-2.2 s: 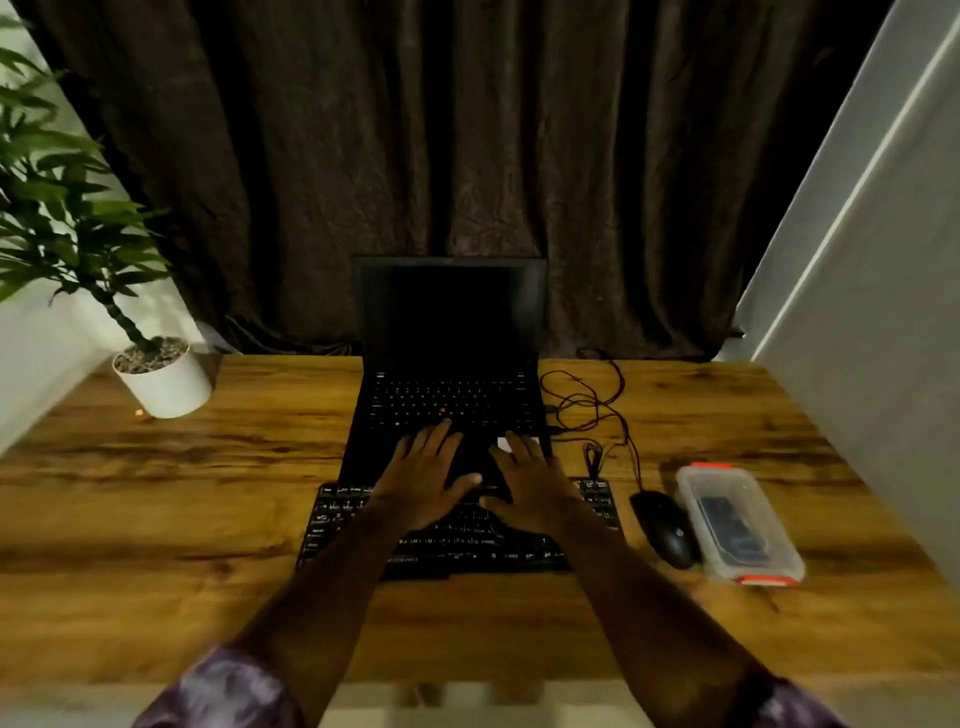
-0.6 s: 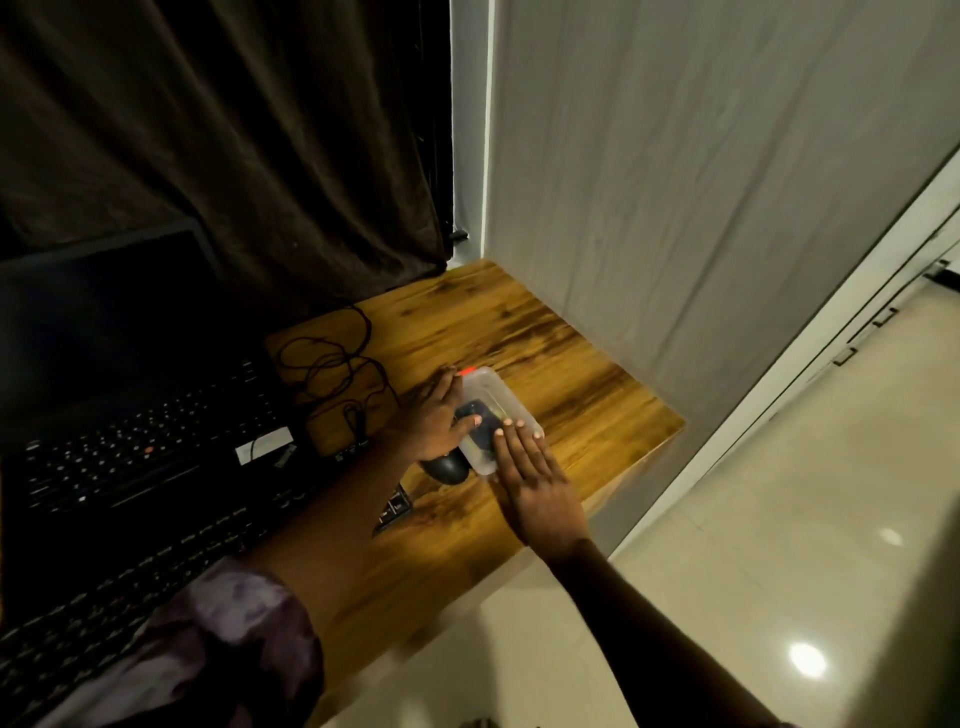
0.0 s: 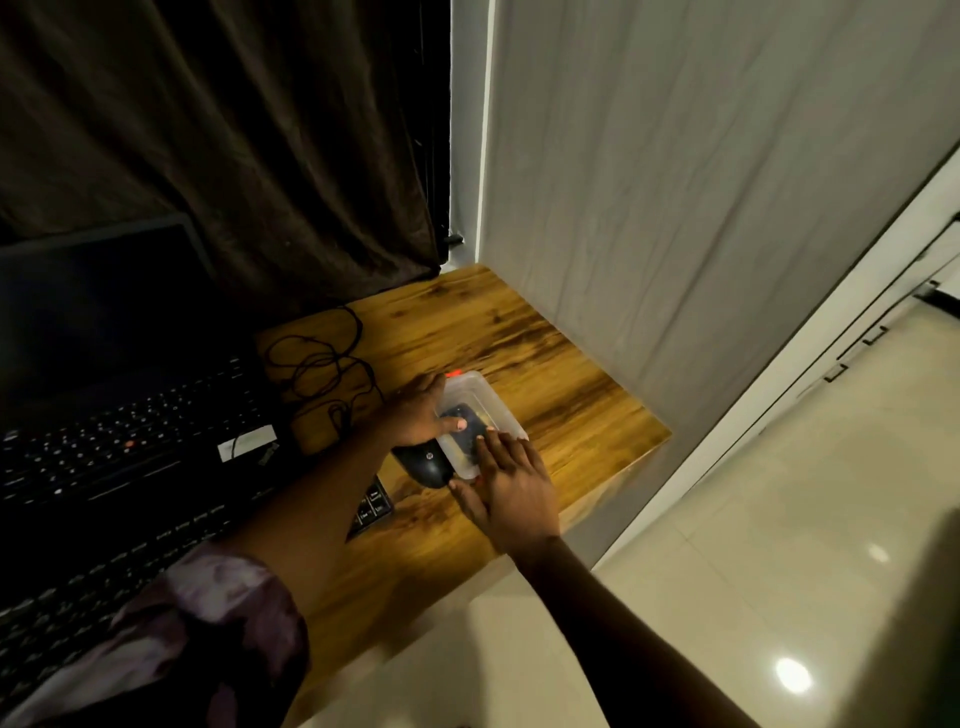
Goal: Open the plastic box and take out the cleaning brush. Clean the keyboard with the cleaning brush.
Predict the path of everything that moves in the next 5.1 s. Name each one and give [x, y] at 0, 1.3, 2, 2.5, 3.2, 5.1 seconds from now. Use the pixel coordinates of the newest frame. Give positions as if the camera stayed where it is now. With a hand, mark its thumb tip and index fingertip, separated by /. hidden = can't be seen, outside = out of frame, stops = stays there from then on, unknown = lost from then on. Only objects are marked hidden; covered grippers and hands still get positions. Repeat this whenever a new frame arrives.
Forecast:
clear plastic box lid: [482, 419] [534, 406] [530, 417] [548, 408] stops
black cleaning brush: [468, 431] [468, 431] [480, 434] [461, 400] [308, 480] outside
left hand: [466, 422]/[443, 370] [490, 428]/[459, 411] [497, 448]/[471, 404] [479, 396]/[462, 381] [290, 468]/[294, 453] outside
right hand: [456, 477]/[482, 441] [578, 401]/[555, 419] [572, 406]/[574, 409] [487, 395]/[478, 385] [309, 477]/[296, 463] outside

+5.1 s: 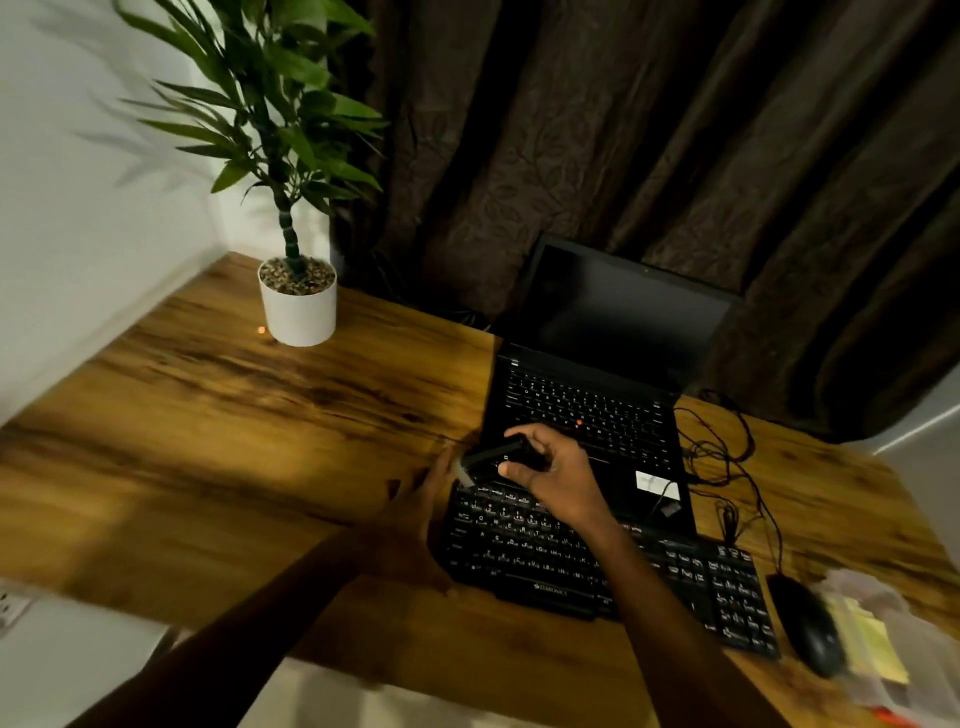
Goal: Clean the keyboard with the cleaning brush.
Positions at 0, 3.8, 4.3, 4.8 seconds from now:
black cleaning brush: [501, 458] [562, 479] stops
right hand: [502, 473]/[505, 439] [572, 490]/[558, 460] [581, 490]/[561, 454] [579, 484]/[555, 438]

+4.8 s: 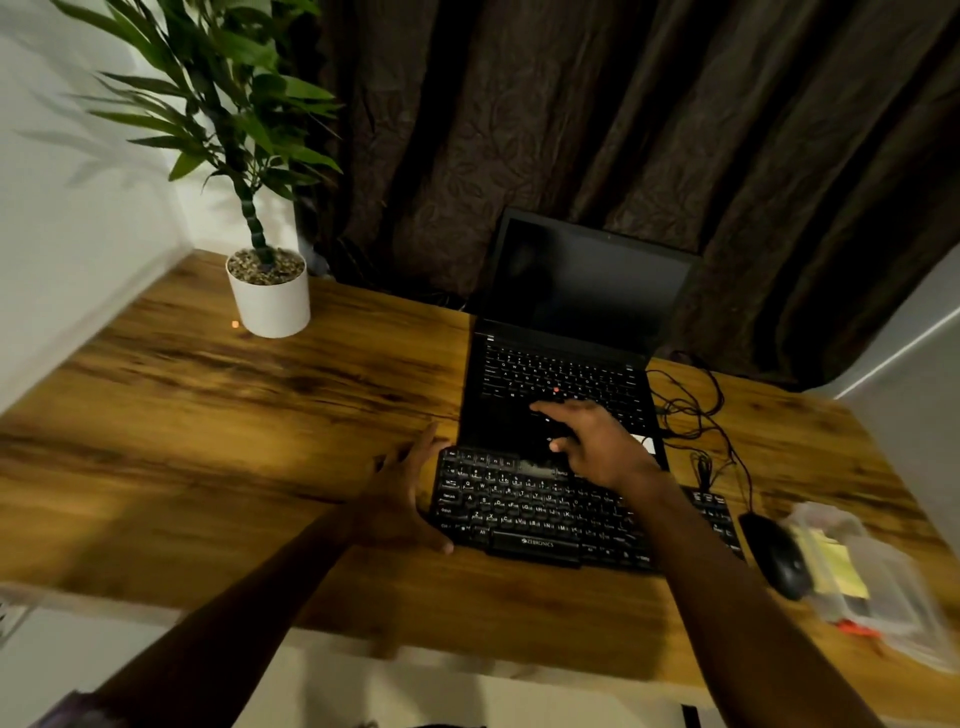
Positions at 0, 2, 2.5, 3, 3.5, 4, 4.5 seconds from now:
black cleaning brush: [545, 437] [491, 428] [472, 426] [483, 429] [512, 428] [535, 432] [568, 438]
right hand: [557, 444]/[531, 402] [499, 438]/[477, 404] [477, 435]/[459, 401] [489, 433]/[472, 402] [517, 439]/[498, 406] [544, 440]/[525, 412] [580, 446]/[558, 417]

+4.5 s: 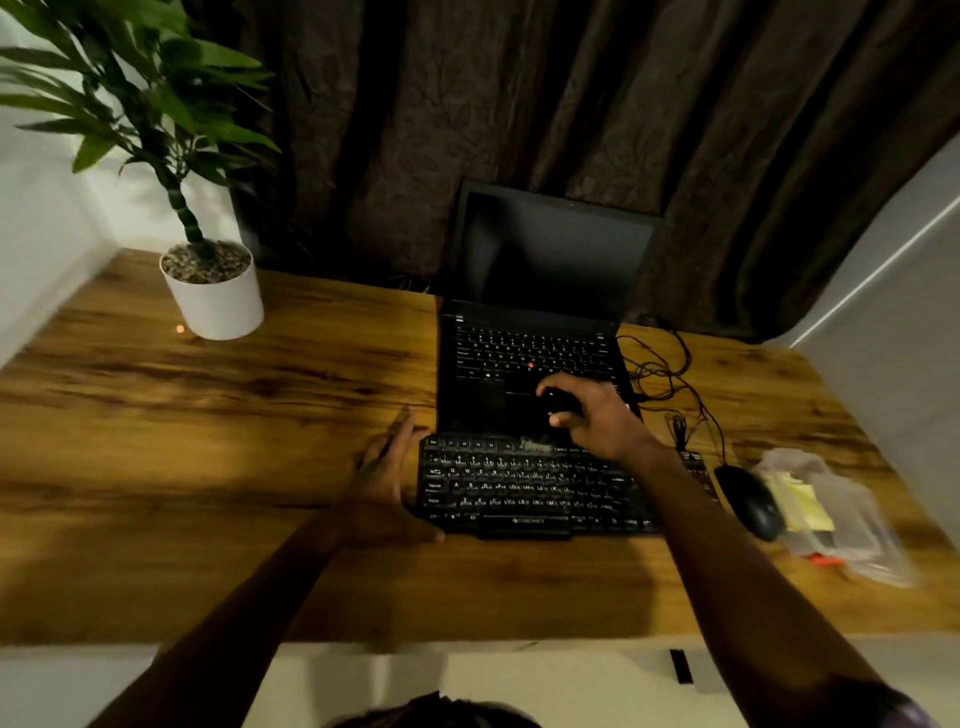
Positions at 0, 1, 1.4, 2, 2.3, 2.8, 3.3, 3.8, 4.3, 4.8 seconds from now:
black cleaning brush: [549, 414] [602, 420] [617, 425] [618, 423] [595, 423] [594, 436] [591, 435] [566, 435] [552, 436] [539, 435]
right hand: [561, 421]/[538, 395] [611, 430]/[588, 403] [630, 427]/[609, 407] [631, 432]/[605, 403] [606, 431]/[583, 403] [607, 449]/[580, 415] [598, 448]/[575, 412] [580, 448]/[556, 414] [565, 450]/[541, 415] [555, 446]/[529, 411]

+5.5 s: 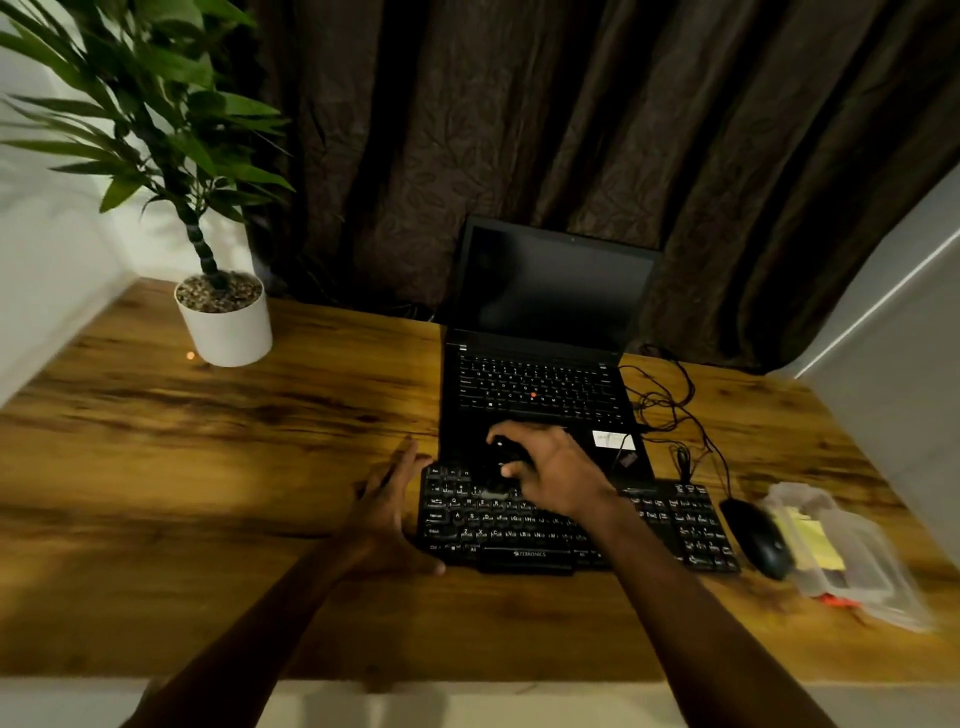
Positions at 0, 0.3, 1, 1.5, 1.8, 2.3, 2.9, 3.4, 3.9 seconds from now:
black cleaning brush: [499, 461] [514, 463] [462, 455] [451, 458] [483, 453] [464, 458] [472, 461] [473, 470] [460, 473]
right hand: [512, 473]/[487, 438] [526, 471]/[502, 437] [469, 468]/[448, 436] [460, 469]/[438, 436] [495, 461]/[470, 426] [475, 466]/[449, 434] [484, 467]/[458, 439] [485, 481]/[457, 448] [472, 486]/[448, 455]

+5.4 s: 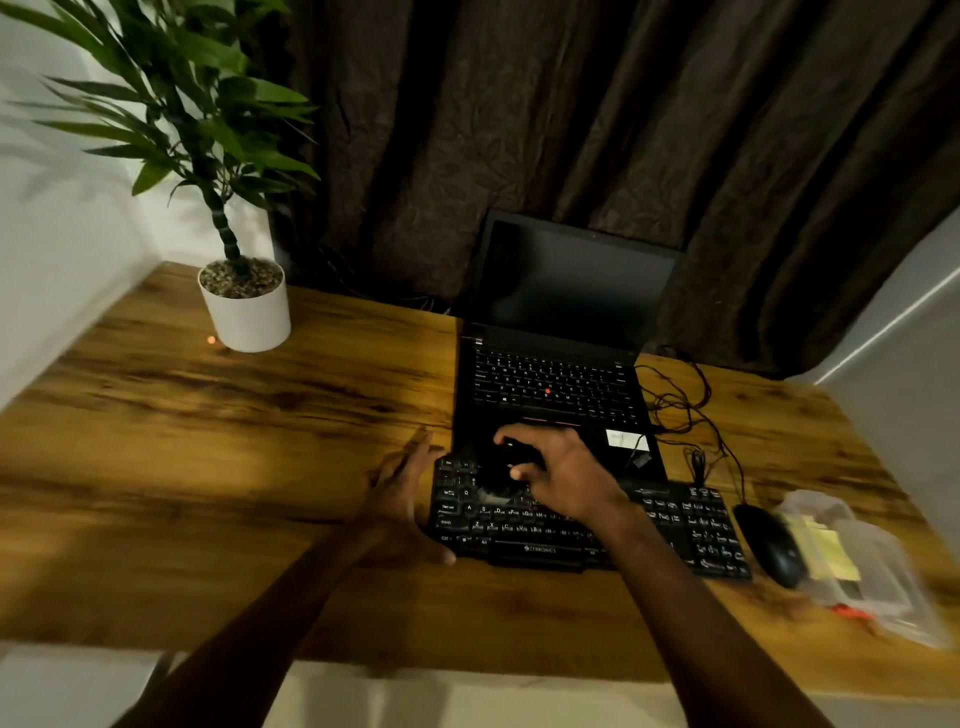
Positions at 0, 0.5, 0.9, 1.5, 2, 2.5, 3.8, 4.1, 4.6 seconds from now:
black cleaning brush: [507, 465] [524, 467] [544, 471] [569, 475] [604, 479] [632, 483] [610, 495] [621, 498] [609, 497]
right hand: [518, 475]/[492, 437] [542, 478]/[512, 442] [558, 479]/[531, 439] [584, 485]/[562, 450] [621, 492]/[598, 460] [646, 492]/[621, 461] [625, 508]/[596, 471] [631, 514]/[610, 470] [625, 509]/[603, 463]

